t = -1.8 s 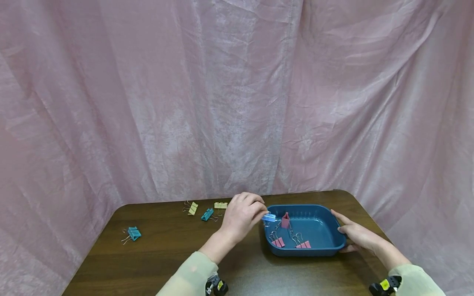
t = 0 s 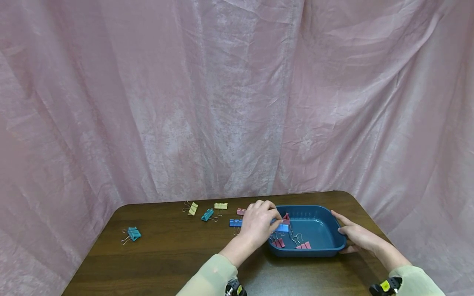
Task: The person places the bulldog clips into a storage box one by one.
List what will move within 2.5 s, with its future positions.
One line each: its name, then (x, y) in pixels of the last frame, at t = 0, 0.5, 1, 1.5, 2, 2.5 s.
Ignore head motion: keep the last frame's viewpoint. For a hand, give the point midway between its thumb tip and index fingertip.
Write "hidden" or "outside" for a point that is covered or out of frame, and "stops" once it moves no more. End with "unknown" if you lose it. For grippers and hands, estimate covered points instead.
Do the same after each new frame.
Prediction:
blue bulldog clip: (283, 229) (292, 239) stops
left hand: (279, 219) (281, 217) (279, 215) (279, 215) (277, 214) (270, 211)

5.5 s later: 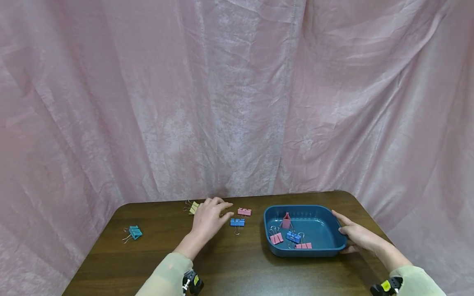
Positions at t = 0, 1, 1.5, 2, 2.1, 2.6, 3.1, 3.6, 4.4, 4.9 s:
left hand: (231, 209) (234, 220) (234, 221) (233, 222) (233, 222) (231, 221) (230, 219) (230, 217) (231, 213) (234, 209)

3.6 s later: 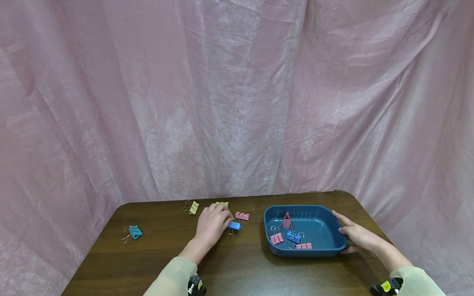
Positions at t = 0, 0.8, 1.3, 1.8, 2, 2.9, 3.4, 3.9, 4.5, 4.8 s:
blue bulldog clip: (234, 225) (236, 222) (240, 215) (244, 211) (246, 210) (259, 209) (265, 211) (270, 214) (275, 216) (277, 217)
left hand: (230, 217) (231, 213) (234, 209) (237, 204) (239, 203) (253, 202) (258, 204) (264, 205) (269, 207) (271, 208)

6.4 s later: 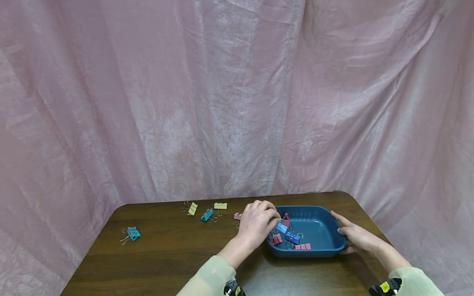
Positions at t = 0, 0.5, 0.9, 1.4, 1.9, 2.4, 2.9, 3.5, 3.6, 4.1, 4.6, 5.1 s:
blue bulldog clip: (281, 228) (278, 243) stops
left hand: (277, 217) (279, 216) (279, 214) (277, 212) (275, 211) (269, 210) (262, 207) (250, 205) (249, 205) (242, 204) (237, 205) (236, 206)

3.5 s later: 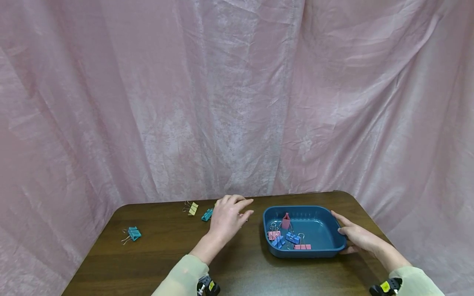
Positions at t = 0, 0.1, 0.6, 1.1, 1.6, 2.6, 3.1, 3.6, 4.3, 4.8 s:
left hand: (250, 205) (249, 205) (242, 204) (238, 205) (236, 206) (236, 215) (236, 216) (236, 216) stops

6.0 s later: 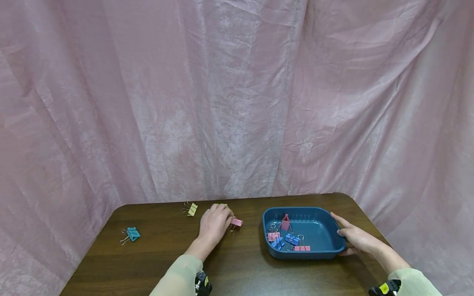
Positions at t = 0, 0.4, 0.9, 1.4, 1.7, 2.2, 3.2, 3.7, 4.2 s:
pink bulldog clip: (237, 222) (236, 219) (237, 217) (239, 214) (241, 211) (244, 205) (254, 199) (265, 201) hidden
left hand: (230, 216) (229, 213) (230, 211) (231, 209) (232, 205) (236, 200) (244, 194) (255, 195) unknown

